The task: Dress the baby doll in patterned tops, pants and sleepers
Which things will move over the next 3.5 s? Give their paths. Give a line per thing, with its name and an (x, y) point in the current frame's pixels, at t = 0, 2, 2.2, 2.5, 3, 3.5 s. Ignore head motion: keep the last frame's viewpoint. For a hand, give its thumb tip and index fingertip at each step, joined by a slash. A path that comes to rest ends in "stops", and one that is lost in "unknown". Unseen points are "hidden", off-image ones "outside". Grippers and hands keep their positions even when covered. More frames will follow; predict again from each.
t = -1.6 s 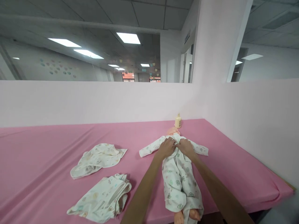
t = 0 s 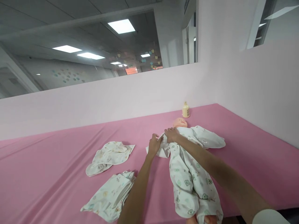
white baby top with green print: (194, 136) (195, 135) (199, 136) (202, 135) (206, 135) (216, 141)
right hand: (169, 141)/(166, 133) (155, 145)/(154, 141) (173, 132)/(171, 133) (229, 133)/(226, 137) (223, 137)/(221, 140) (257, 132)/(255, 134)

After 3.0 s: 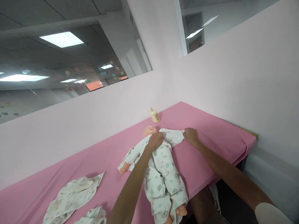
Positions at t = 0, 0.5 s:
white baby top with green print: (172, 136) (183, 137)
right hand: (185, 132)/(185, 135) (206, 120)/(206, 122)

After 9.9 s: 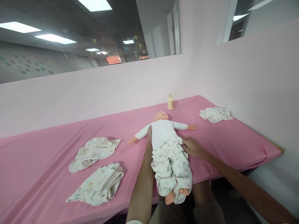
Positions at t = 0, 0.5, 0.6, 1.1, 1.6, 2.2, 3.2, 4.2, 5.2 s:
white baby pants with green print: (171, 168) (173, 170) (172, 170) (172, 172) (174, 175) (175, 176) (176, 184) (182, 208) (173, 179)
right hand: (183, 145)/(182, 150) (189, 164)/(186, 152) (187, 162)/(185, 145) (185, 164)/(180, 148) (190, 200)/(182, 155) (186, 201)/(183, 158) (186, 199)/(188, 184) (188, 196)/(192, 196) (203, 145)/(196, 142)

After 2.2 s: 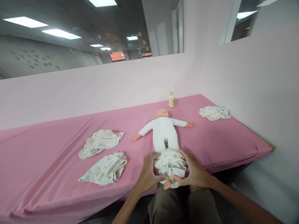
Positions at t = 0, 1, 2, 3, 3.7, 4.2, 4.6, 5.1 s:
white baby pants with green print: (171, 165) (171, 171) (175, 190) (168, 161) (178, 183) outside outside outside
left hand: (166, 178)/(159, 156) (170, 183)/(159, 166) (169, 183)/(155, 171) (147, 142)/(138, 150) (171, 134)/(161, 148) (199, 171)/(198, 163) (188, 174)/(189, 166) (195, 195)/(190, 193)
right hand: (179, 185)/(179, 150) (180, 183)/(182, 171) (182, 181)/(185, 181) (194, 135)/(189, 134) (197, 147)/(194, 151) (178, 183)/(183, 163) (191, 191)/(200, 181) (198, 213)/(198, 206)

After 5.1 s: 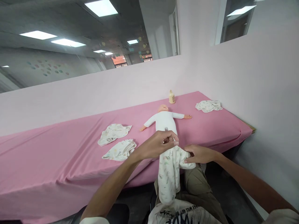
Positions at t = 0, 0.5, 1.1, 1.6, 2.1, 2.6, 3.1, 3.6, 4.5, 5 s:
white baby pants with green print: (171, 169) (201, 151) (183, 152) (175, 143) (185, 148) (193, 145) (189, 171) (187, 171) (197, 125) (224, 117)
left hand: (179, 142)/(178, 145) (174, 149)/(171, 145) unknown
right hand: (185, 162)/(186, 161) (192, 135)/(197, 136) (201, 126)/(210, 126) (179, 119)/(189, 125) (184, 131)/(191, 128) (192, 109)/(194, 108) (202, 141)/(201, 136) (182, 166)/(177, 143) (200, 121)/(199, 118) (229, 120)/(237, 116)

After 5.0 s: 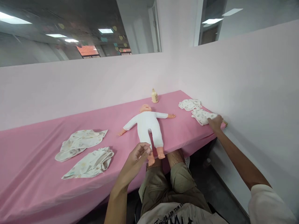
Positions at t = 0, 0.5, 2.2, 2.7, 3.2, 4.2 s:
white baby pants with green print: (204, 116) (205, 117) (198, 119) stops
cream baby top with pastel print: (80, 143) (80, 143) hidden (85, 124) (107, 122) (120, 148)
left hand: (151, 149)/(151, 149) (123, 152)/(122, 149) unknown
right hand: (208, 119)/(214, 115) (198, 123)/(198, 118) (188, 138)/(188, 135) (170, 129)/(171, 123) (118, 110)/(121, 101) (107, 117)/(107, 113)

